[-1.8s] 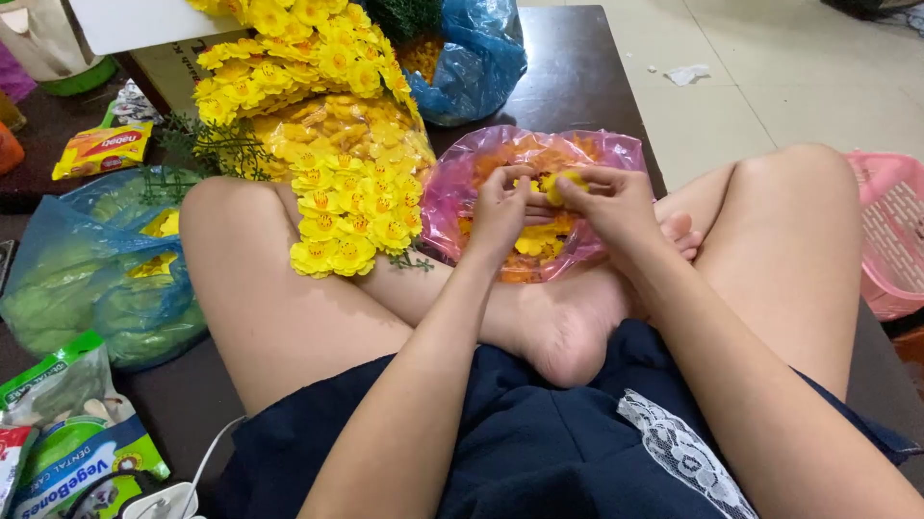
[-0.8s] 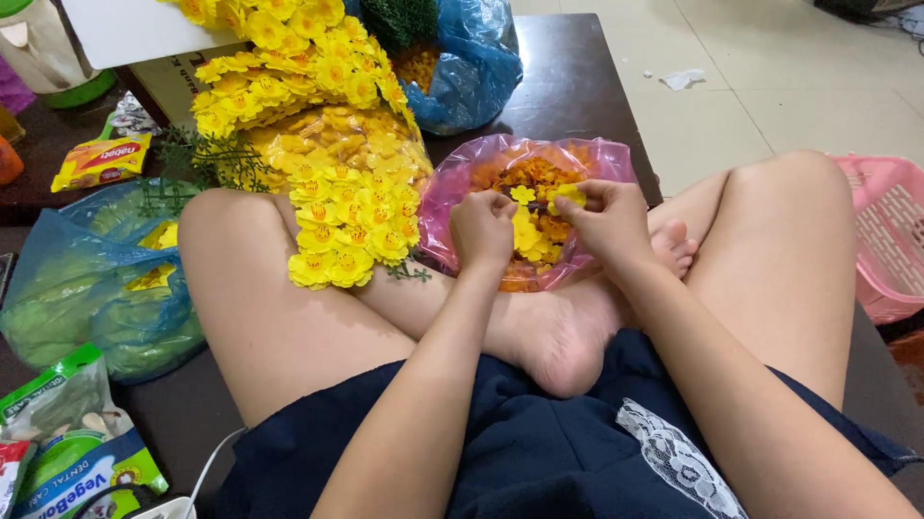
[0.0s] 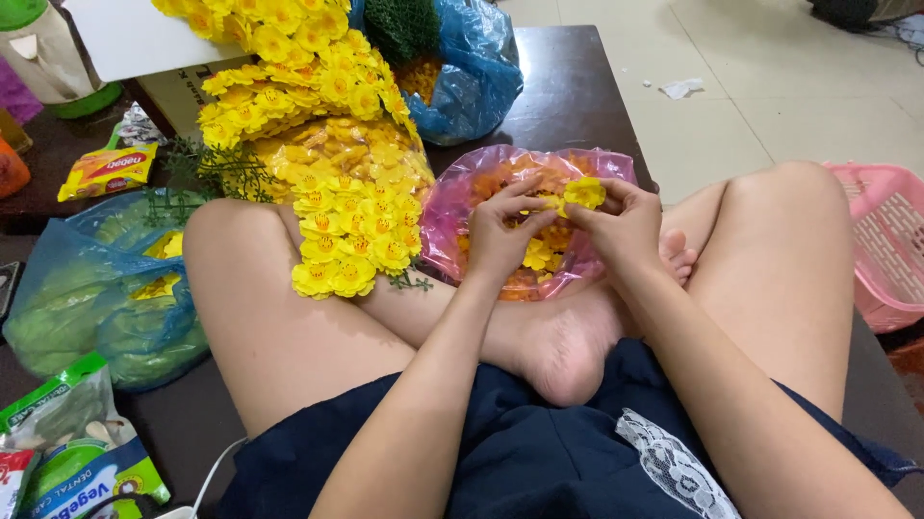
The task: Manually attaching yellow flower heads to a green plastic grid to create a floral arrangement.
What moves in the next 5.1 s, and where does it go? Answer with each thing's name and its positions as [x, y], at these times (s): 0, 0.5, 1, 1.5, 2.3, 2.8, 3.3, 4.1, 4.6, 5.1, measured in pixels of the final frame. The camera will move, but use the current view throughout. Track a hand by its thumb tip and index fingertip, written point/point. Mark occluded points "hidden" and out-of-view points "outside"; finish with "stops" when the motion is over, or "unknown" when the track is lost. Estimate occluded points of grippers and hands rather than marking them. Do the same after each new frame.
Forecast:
yellow flower head: [583, 192] [542, 206] [543, 206] [546, 206] [552, 204] [555, 201] [559, 202] [492, 233] [422, 229] [427, 252]
left hand: [557, 215]/[552, 199] [526, 197]/[524, 196] [532, 195]/[533, 196] [533, 195]/[534, 195] [540, 197]/[543, 196] [536, 203]/[541, 199] [500, 228]/[487, 226] [412, 244]/[416, 246] [416, 240]/[424, 225] [421, 243]/[427, 235]
right hand: [562, 208]/[582, 182] [542, 229]/[556, 209] [538, 231]/[551, 214] [540, 230]/[552, 213] [545, 220]/[561, 209] [541, 205]/[562, 183] [549, 207]/[563, 192] [486, 241]/[492, 223] [426, 243]/[430, 224] [440, 266]/[430, 252]

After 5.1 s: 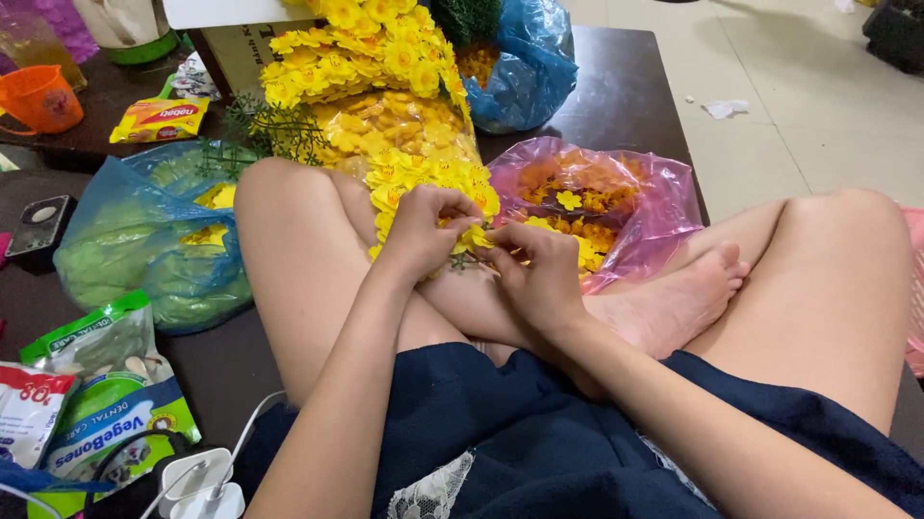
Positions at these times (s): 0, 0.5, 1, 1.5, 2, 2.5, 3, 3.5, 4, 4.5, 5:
left hand: [470, 227]/[477, 220] [473, 226]/[478, 220] [480, 228]/[482, 224] [474, 228]/[481, 226] [468, 230]/[481, 225] [462, 227]/[475, 219] [467, 230]/[473, 232] [475, 229]/[473, 235] [478, 230]/[473, 233] [542, 223]/[546, 221] [555, 218]/[566, 213]
right hand: [490, 252]/[484, 237] [490, 250]/[483, 236] [482, 253]/[483, 239] [490, 252]/[489, 242] [488, 244]/[491, 240] [483, 238]/[488, 236] [485, 248]/[500, 222] [554, 220]/[579, 213] [576, 200]/[582, 195] [639, 191]/[630, 197] [625, 196]/[624, 201]

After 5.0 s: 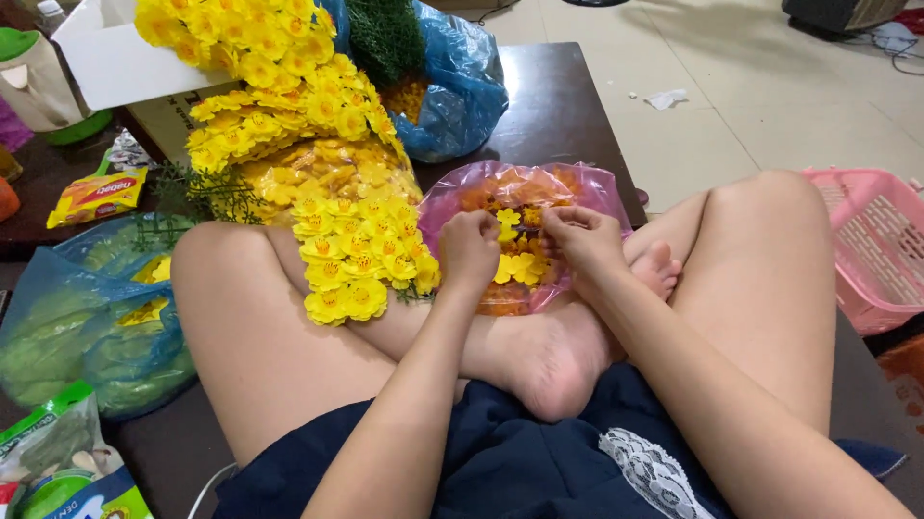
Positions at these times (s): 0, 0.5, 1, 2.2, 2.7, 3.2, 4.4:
yellow flower head: hidden hidden hidden [563, 204] [567, 199] [534, 219] [505, 231]
left hand: [488, 239]/[498, 232] [509, 231]/[499, 231] [513, 234]/[518, 229] [479, 246]/[484, 233] [492, 243]/[493, 234] [520, 228]/[531, 203] [501, 236]/[500, 220]
right hand: [547, 209]/[549, 213] [533, 215]/[541, 225] [527, 216]/[537, 230] [545, 199]/[575, 196] [557, 191]/[566, 197] [541, 205]/[546, 217] [510, 240]/[516, 230]

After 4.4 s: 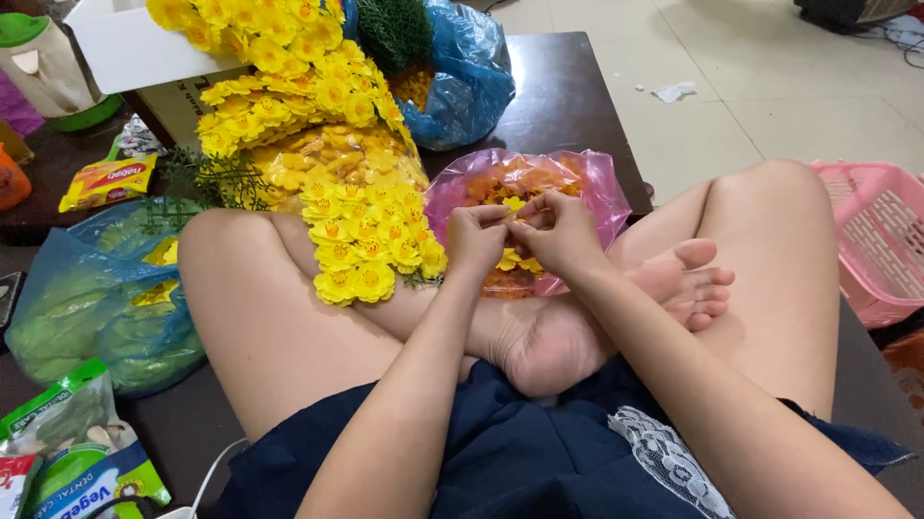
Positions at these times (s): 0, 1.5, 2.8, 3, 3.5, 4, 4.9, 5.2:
yellow flower head: [511, 218] [526, 218] [525, 217] [537, 209] [577, 200] [591, 195] [553, 208] [554, 207]
yellow petal layer: hidden hidden hidden hidden hidden [533, 254] [522, 222] [524, 220]
left hand: [506, 224]/[506, 207] [518, 210]/[519, 205] [518, 217]/[526, 210] [519, 219]/[533, 207] [480, 219]/[481, 213] [536, 262]/[531, 235] [510, 213]/[515, 209] [509, 206]/[514, 199]
right hand: [515, 226]/[522, 217] [535, 220]/[539, 218] [530, 224]/[538, 220] [526, 220]/[544, 205] [577, 189]/[579, 196] [589, 186]/[590, 190] [533, 226]/[553, 204] [537, 222]/[554, 204]

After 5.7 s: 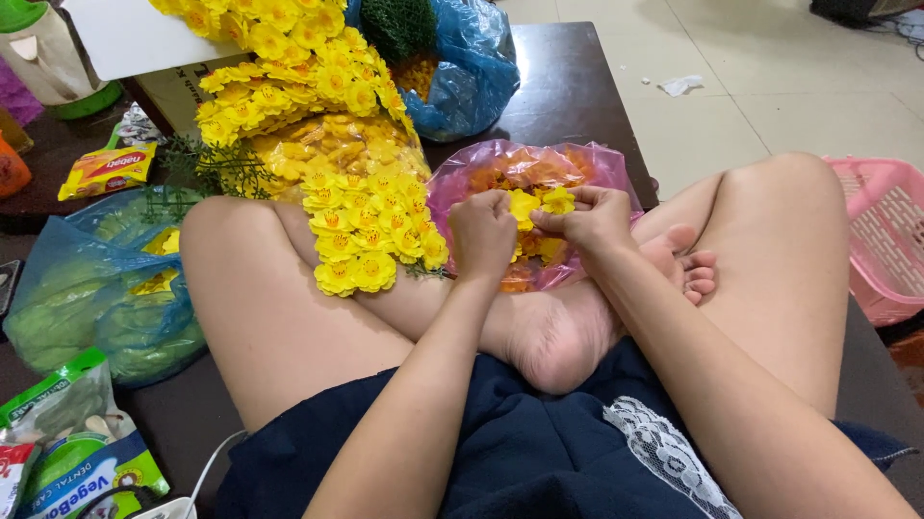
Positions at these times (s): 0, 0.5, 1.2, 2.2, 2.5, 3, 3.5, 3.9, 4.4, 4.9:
yellow flower head: [557, 200] [560, 191] [568, 199] [568, 197] [566, 202] [561, 206] [530, 193] [516, 191] stops
yellow petal layer: [524, 211] [521, 209] [532, 222] [534, 218] [534, 218] [495, 195] [503, 198] hidden hidden hidden
left hand: [505, 200]/[508, 194] [506, 200]/[505, 194] [514, 204]/[517, 203] [528, 207]/[524, 196] [529, 211]/[525, 197] [481, 198]/[475, 194] [498, 195]/[491, 189] [505, 190]/[499, 186] [504, 190]/[504, 184] [506, 193]/[509, 185]
right hand: [541, 215]/[559, 200] [537, 198]/[562, 186] [537, 209]/[564, 199] [543, 195]/[560, 198] [543, 197]/[558, 200] [542, 211]/[562, 201] [519, 198]/[521, 181] [512, 216]/[518, 199] stops

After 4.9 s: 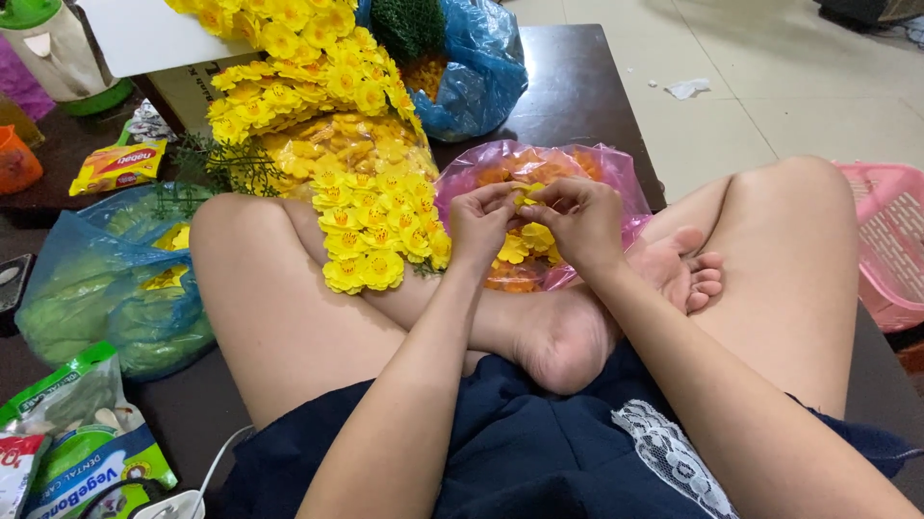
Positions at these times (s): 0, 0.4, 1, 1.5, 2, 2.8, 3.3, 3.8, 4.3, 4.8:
yellow flower head: [530, 193] [536, 196] [556, 191] [587, 178] [555, 177] [530, 190] [536, 191] [540, 189] [550, 188] [506, 202]
yellow petal layer: hidden hidden hidden [553, 226] [510, 201] [520, 200] hidden hidden hidden hidden
left hand: [514, 191]/[516, 183] [520, 198]/[525, 185] [504, 203]/[502, 187] [534, 237]/[543, 231] [504, 190]/[497, 187] [519, 185]/[517, 185] [518, 184]/[522, 187] [519, 188]/[525, 194] [520, 194]/[521, 196] [426, 261]/[404, 263]
right hand: [524, 210]/[531, 194] [525, 210]/[540, 192] [559, 186]/[560, 184] [578, 171]/[586, 171] [551, 177]/[558, 172] [521, 212]/[535, 187] [525, 199]/[550, 176] [530, 192]/[552, 176] [546, 188]/[563, 176] [497, 216]/[504, 193]

